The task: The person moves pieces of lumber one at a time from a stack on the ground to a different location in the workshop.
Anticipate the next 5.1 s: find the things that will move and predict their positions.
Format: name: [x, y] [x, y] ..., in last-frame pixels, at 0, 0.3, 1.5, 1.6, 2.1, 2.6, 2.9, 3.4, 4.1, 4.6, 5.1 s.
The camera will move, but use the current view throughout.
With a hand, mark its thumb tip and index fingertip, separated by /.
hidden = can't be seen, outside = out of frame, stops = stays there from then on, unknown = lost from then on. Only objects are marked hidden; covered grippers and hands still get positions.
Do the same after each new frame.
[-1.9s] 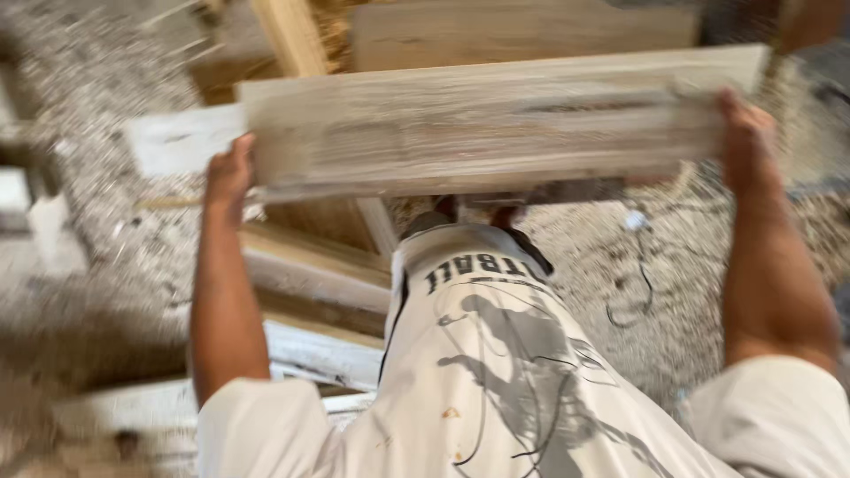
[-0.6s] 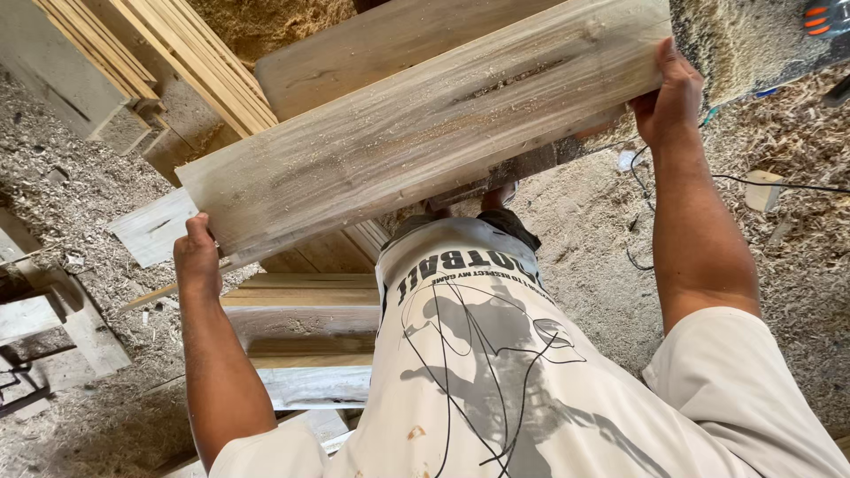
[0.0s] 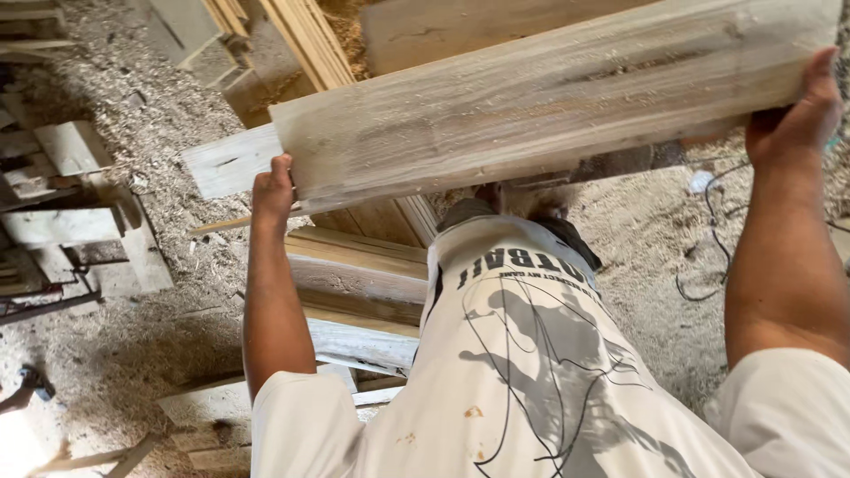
pale wooden plank with a thin dark streak: [551, 96] [544, 102] [568, 88] [565, 85] [553, 96] [557, 95] [557, 96] [503, 106] [527, 118] [530, 105] [523, 62]
wooden sliding saw table with a long fence: [491, 27] [491, 27] [491, 27] [491, 27] [491, 27] [491, 27] [491, 27] [491, 27] [491, 27] [600, 35] outside
left hand: [283, 153]/[294, 187] [284, 156]/[273, 157] [609, 154]/[609, 79] [602, 156]/[598, 93] [308, 212]/[299, 190] [300, 200]/[296, 189] [296, 203]/[294, 190] [330, 209]/[294, 179] [635, 71]/[636, 9] [627, 44]/[619, 19] outside
right hand: [845, 43]/[807, 33] [841, 60]/[804, 41] [841, 81]/[809, 75] [841, 83]/[803, 78] [823, 100]/[792, 90] [837, 93]/[802, 83] [835, 88]/[802, 85] [813, 97]/[792, 95] [661, 153]/[682, 112] [633, 132]/[626, 107] [630, 84]/[624, 54]

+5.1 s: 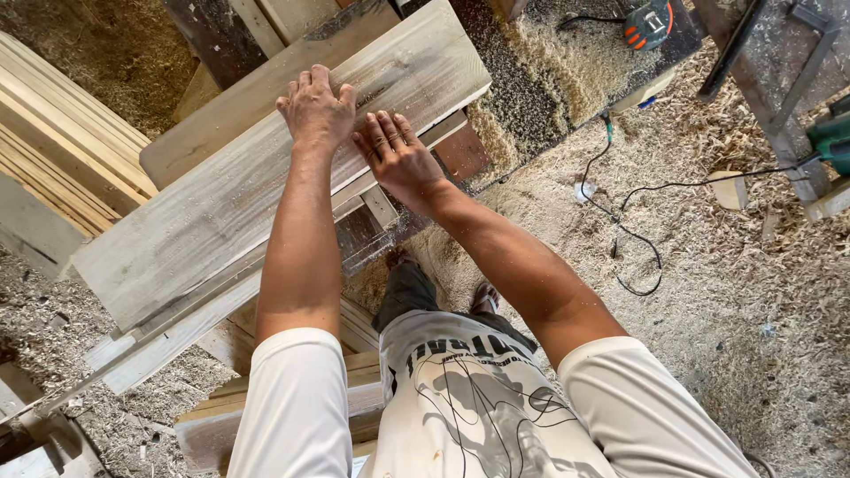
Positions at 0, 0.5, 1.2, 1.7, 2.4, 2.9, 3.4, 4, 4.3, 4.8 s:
pale wooden plank with a thin dark streak: [286, 166] [256, 146] [230, 118] [206, 102] [186, 75] [154, 50] [234, 170] [270, 211] [272, 205] [231, 311]
wooden sliding saw table with a long fence: [259, 100] [227, 82] [197, 61] [172, 35] [142, 21] outside [239, 78] [320, 128] stops
left hand: [342, 92]/[322, 69] [324, 61]/[299, 37] [307, 37]/[281, 5] [295, 9]/outside outside outside [335, 72]/[317, 55] [198, 202]/[166, 184] [95, 274]/[132, 273] [15, 437]/[76, 402]
right hand: [378, 149]/[355, 132] [360, 123]/[336, 109] [348, 95]/[323, 81] [337, 68]/[307, 53] [321, 33]/[291, 17] [305, 9]/outside [377, 128]/[353, 112] [454, 149]/[463, 118] [493, 112]/[493, 106] [574, 113]/[538, 107]

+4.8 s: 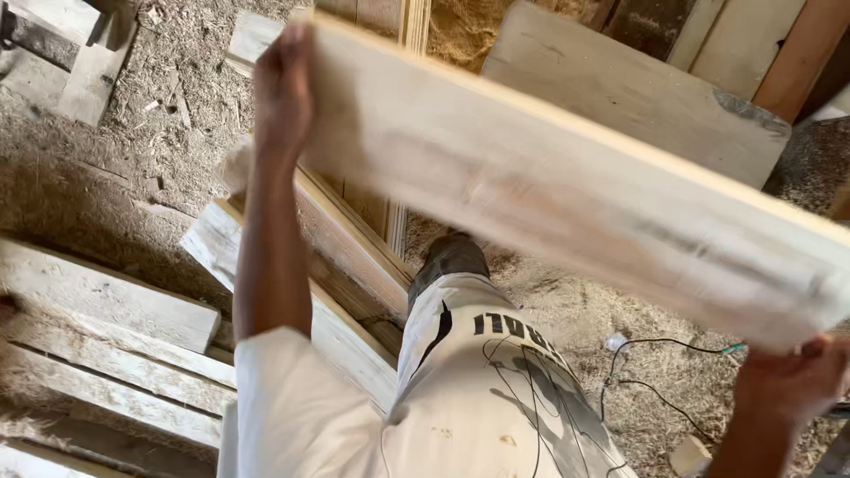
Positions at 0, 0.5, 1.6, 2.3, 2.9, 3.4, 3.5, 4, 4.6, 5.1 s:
pale wooden plank with a thin dark streak: [564, 186] [476, 322] [330, 88] [312, 56] [352, 96] stops
pale wooden plank with a dark cracked knot: [332, 339] [332, 339] [332, 339] [332, 339] [332, 339] [332, 264] [336, 263] [394, 282] [425, 238] [611, 216]
left hand: [283, 48]/[314, 71] [351, 224]/[360, 230] [369, 133]/[376, 143] [381, 111]/[373, 108] [316, 323]/[297, 356] [360, 316]/[366, 338] [368, 311]/[381, 325] [311, 310]/[326, 292] [388, 289]/[392, 287] [554, 206]/[560, 212]
right hand: [846, 349]/[811, 310] [634, 379]/[630, 410] [456, 158]/[470, 162] [440, 178]/[457, 177] [469, 265]/[473, 258] [399, 328]/[409, 300] [403, 314]/[423, 288] [459, 315]/[463, 274] [704, 370]/[674, 362] [842, 377]/[805, 387]

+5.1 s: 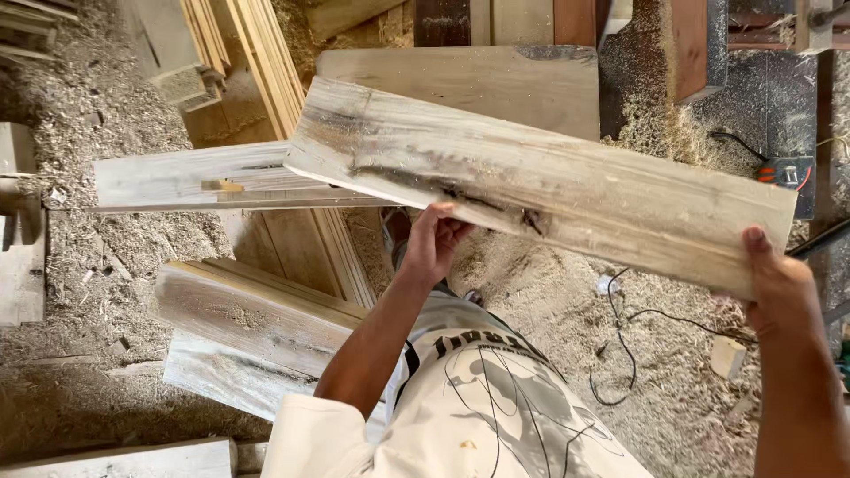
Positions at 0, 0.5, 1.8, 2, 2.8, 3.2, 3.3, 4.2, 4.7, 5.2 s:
pale wooden plank with a dark cracked knot: [531, 183] [523, 144] [524, 124] [508, 119] [483, 129] [476, 140] [473, 138] [487, 110] [446, 130] [469, 129]
left hand: [445, 206]/[455, 209] [413, 185]/[423, 206] [298, 103]/[302, 106] [293, 109]/[293, 122] [267, 124]/[266, 117] [235, 122]/[238, 121] [228, 106]/[231, 102] [266, 102]/[235, 60] [233, 85]/[240, 96] [264, 93]/[263, 108]
right hand: [758, 232]/[742, 255] [741, 158]/[727, 181] [709, 139]/[697, 129] [697, 143]/[686, 136] [688, 143]/[680, 144] [719, 127]/[709, 150] [728, 121]/[713, 149] [743, 152]/[690, 123] [678, 136]/[670, 126] [655, 126]/[644, 119]

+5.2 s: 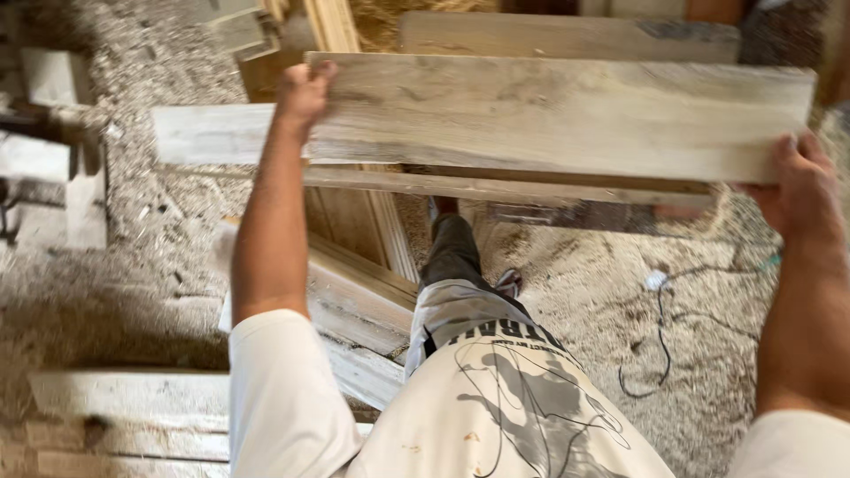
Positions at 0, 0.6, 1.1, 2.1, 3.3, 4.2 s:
pale wooden plank with a dark cracked knot: [558, 117] [543, 123] [536, 127] [591, 121] [500, 133] [538, 126]
left hand: [334, 56]/[330, 72] [313, 72]/[291, 75] [299, 81]/[286, 82] [308, 186]/[304, 168] [438, 162]/[413, 105] [497, 75]/[473, 62]
right hand: [787, 136]/[772, 123] [760, 146]/[749, 136] [754, 156]/[749, 139] [805, 135]/[804, 130] [673, 210]/[680, 212] [505, 188]/[506, 153]

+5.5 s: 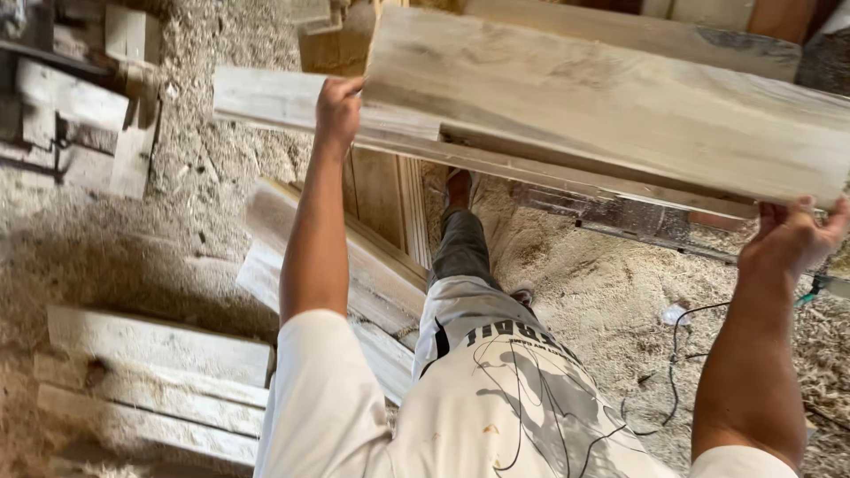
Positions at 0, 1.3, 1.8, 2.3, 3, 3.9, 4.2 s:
left hand: [354, 98]/[368, 80] [370, 101]/[365, 102] stops
right hand: [805, 201]/[844, 197] [819, 199]/[830, 198] [818, 204]/[825, 202] [820, 206]/[830, 200] [822, 205]/[832, 200] [823, 209]/[831, 204] [826, 212]/[836, 204]

